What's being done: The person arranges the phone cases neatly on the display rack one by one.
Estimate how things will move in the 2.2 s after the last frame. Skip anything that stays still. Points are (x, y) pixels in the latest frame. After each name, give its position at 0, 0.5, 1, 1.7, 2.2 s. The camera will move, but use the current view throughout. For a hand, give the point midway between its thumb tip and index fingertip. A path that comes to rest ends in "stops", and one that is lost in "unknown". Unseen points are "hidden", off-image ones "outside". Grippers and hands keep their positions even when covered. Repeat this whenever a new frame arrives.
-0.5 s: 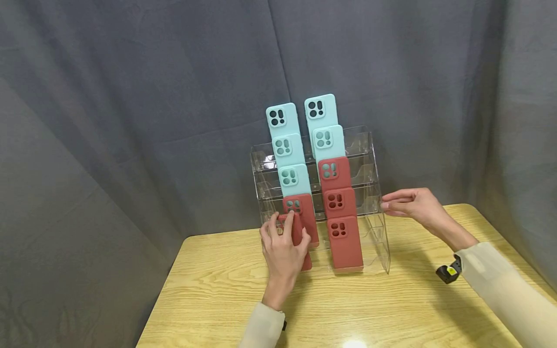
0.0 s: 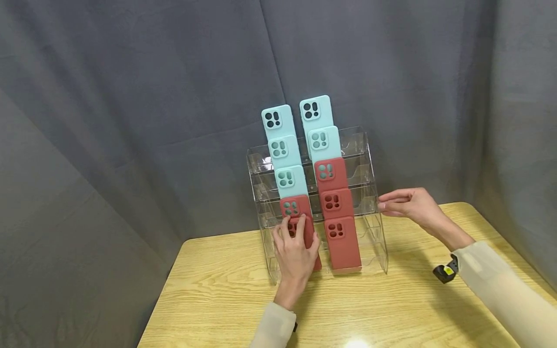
left hand: (309, 221) (311, 226) (310, 226) (300, 222) (258, 206)
right hand: (376, 201) (376, 202) (376, 202) (378, 201) (390, 186)

